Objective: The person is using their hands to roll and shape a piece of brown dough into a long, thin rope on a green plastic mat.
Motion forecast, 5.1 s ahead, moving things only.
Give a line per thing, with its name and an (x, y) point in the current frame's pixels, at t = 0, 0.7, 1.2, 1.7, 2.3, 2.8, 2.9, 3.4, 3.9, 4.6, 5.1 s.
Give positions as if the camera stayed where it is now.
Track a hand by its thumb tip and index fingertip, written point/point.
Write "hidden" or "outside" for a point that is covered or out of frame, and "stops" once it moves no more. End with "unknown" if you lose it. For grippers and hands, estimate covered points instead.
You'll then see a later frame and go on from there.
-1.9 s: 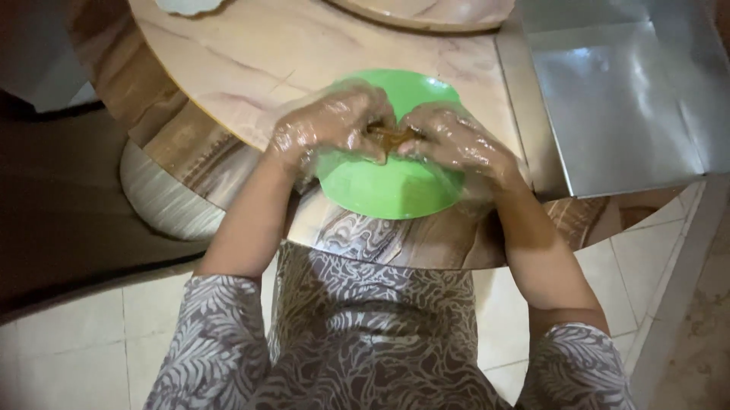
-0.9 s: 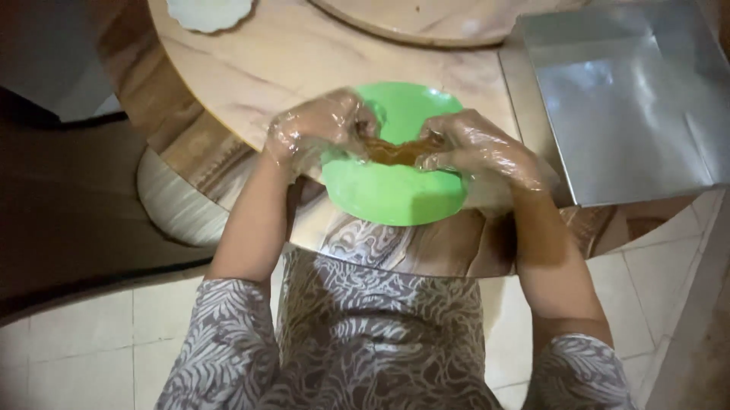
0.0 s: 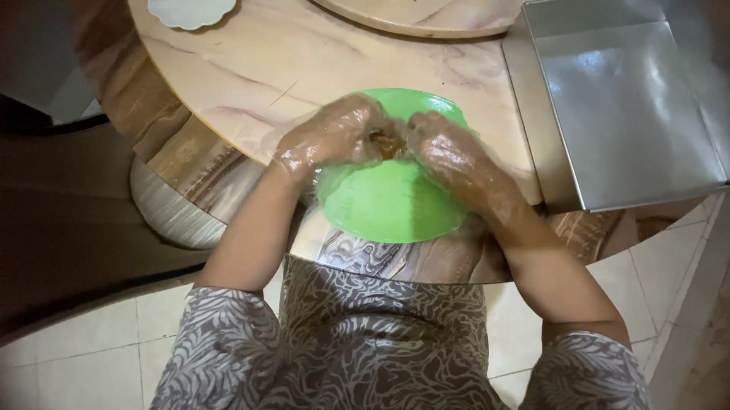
piece of brown dough: (388, 145) (387, 140) (390, 137) (376, 137) (372, 132) (375, 128) (374, 128) (389, 143) (391, 145) (382, 142) (381, 139)
left hand: (383, 163)/(395, 143) (383, 158)/(385, 140) (387, 149)/(389, 132) (368, 151)/(369, 135) (374, 150)/(375, 133) (388, 151)/(381, 135) (381, 150)/(381, 137) (344, 149)/(353, 136) (354, 160)/(360, 140) (361, 149)/(366, 123) (386, 148)/(388, 137)
right hand: (407, 154)/(407, 141) (387, 164)/(406, 133) (391, 143)/(404, 137) (380, 160)/(381, 120) (383, 144)/(376, 134) (392, 139)/(378, 144) (383, 144)/(375, 148) (421, 161)/(417, 138) (410, 158)/(405, 130) (399, 143)/(398, 130) (399, 151)/(404, 145)

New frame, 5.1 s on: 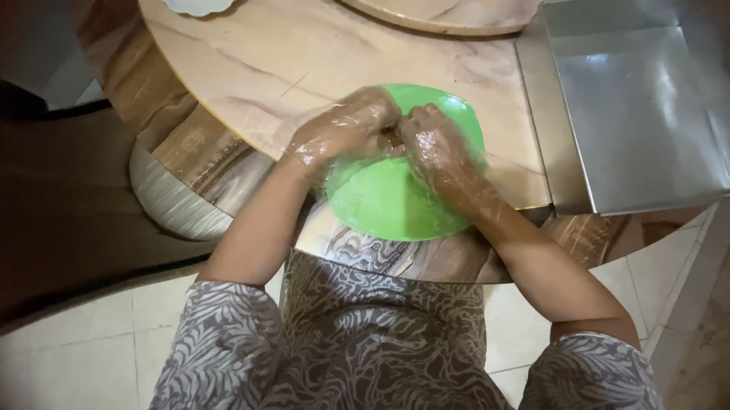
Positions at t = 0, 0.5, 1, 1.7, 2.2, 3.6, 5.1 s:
piece of brown dough: (391, 138) (394, 142) (411, 143) (389, 139) (400, 141) (407, 154) (396, 145)
left hand: (397, 147)/(399, 136) (373, 145)/(377, 141) (371, 150)/(369, 145) (378, 149)/(392, 139) (386, 153)/(396, 133) (370, 169)/(387, 135) (394, 157)/(394, 143)
right hand: (408, 150)/(413, 145) (423, 138)/(417, 134) (501, 63)/(539, 17) (402, 136)/(406, 129) (401, 159)/(406, 130) (424, 177)/(425, 146) (401, 153)/(409, 147)

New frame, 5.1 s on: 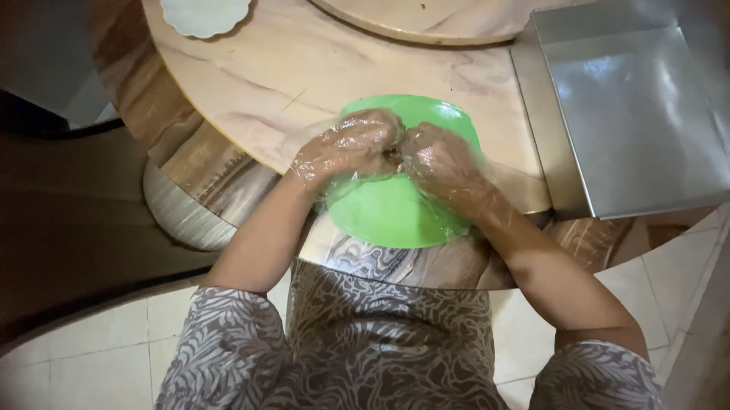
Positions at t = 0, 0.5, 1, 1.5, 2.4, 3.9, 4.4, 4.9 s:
piece of brown dough: (395, 150) (399, 159) (403, 152) (404, 163) (398, 168) (396, 177) (377, 166) (373, 166)
left hand: (392, 163)/(392, 149) (364, 160)/(374, 141) (368, 159)/(368, 149) (382, 159)/(370, 153) (392, 183)/(393, 170) (372, 187)/(391, 167) (375, 187)/(402, 156) (375, 182)/(401, 156)
right hand: (401, 159)/(409, 152) (430, 174)/(428, 152) (429, 166)/(430, 154) (411, 180)/(406, 167) (394, 185)/(404, 157) (408, 182)/(411, 166) (381, 182)/(389, 176) (384, 162)/(388, 170)

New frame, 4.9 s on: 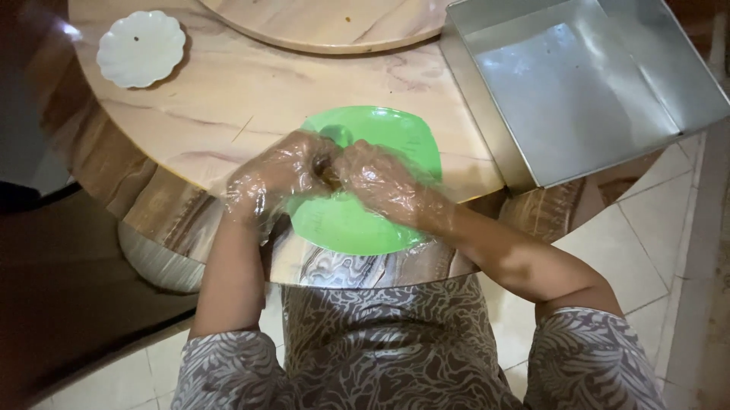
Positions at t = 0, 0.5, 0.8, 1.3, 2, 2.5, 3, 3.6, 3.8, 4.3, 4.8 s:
piece of brown dough: (330, 178) (348, 176) (358, 172) (361, 171) (351, 176) (334, 179) (339, 174) (345, 182) (344, 178) (345, 177) (349, 171)
left hand: (332, 192)/(353, 163) (330, 193)/(342, 162) (358, 187)/(363, 155) (352, 176)/(337, 173) (342, 183)/(340, 176) (331, 182)/(342, 173) (329, 193)/(344, 176) (320, 195)/(335, 173) (339, 200)/(340, 168) (356, 183)/(329, 178) (328, 168)/(341, 152)
right hand: (341, 172)/(348, 179) (366, 199)/(369, 170) (365, 181)/(367, 168) (352, 181)/(368, 169) (355, 182)/(365, 181) (334, 180)/(329, 176) (351, 183)/(333, 164) (363, 190)/(357, 171) (345, 207)/(354, 175) (334, 184)/(346, 173) (368, 179)/(359, 152)

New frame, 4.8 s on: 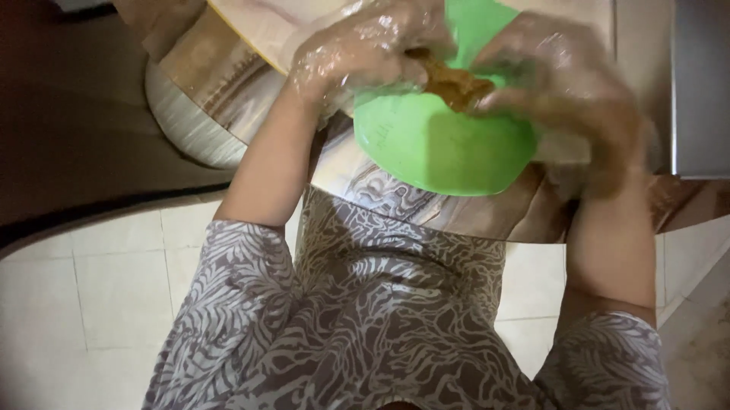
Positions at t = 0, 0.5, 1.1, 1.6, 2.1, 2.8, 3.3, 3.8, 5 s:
piece of brown dough: (452, 84) (458, 72) (455, 83) (455, 75) (454, 67) (450, 86) (453, 81) (441, 88) (447, 88)
left hand: (425, 73)/(446, 55) (439, 50)/(445, 49) (449, 89)/(446, 92) (446, 82)/(452, 74) (451, 95)/(444, 69) (421, 99)/(426, 74) (418, 94)/(425, 69) (446, 105)/(452, 76) (427, 96)/(441, 70)
right hand: (474, 102)/(477, 62) (488, 62)/(479, 60) (461, 101)/(465, 106) (454, 100)/(462, 77) (450, 79)/(454, 86) (476, 108)/(481, 79) (472, 114)/(476, 76) (458, 93)/(464, 93) (469, 108)/(473, 88)

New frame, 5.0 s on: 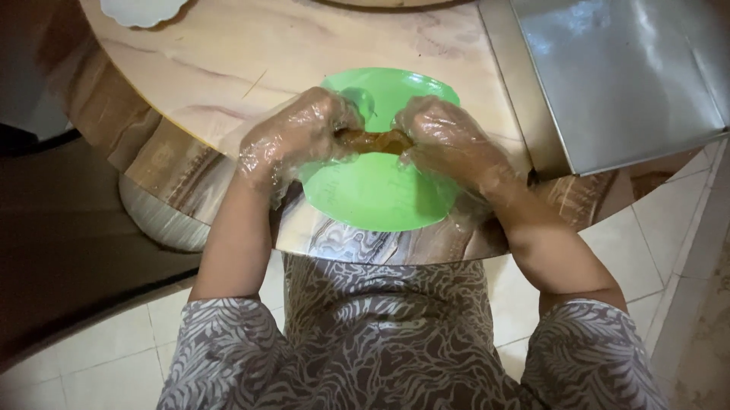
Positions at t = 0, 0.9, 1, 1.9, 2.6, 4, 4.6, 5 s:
piece of brown dough: (374, 141) (373, 142) (373, 143) (378, 139) (370, 141) (370, 138) (378, 134) (396, 141)
left hand: (357, 152)/(365, 129) (346, 148)/(360, 127) (348, 146)/(361, 122) (371, 146)/(370, 136) (360, 143)/(355, 134) (365, 154)/(377, 124) (374, 152)/(377, 125) (371, 135)/(370, 138)
right hand: (396, 153)/(398, 137) (398, 150)/(394, 129) (398, 154)/(395, 133) (386, 145)/(383, 133) (398, 128)/(402, 137) (381, 149)/(370, 131) (389, 147)/(384, 131) (408, 111)/(403, 112)

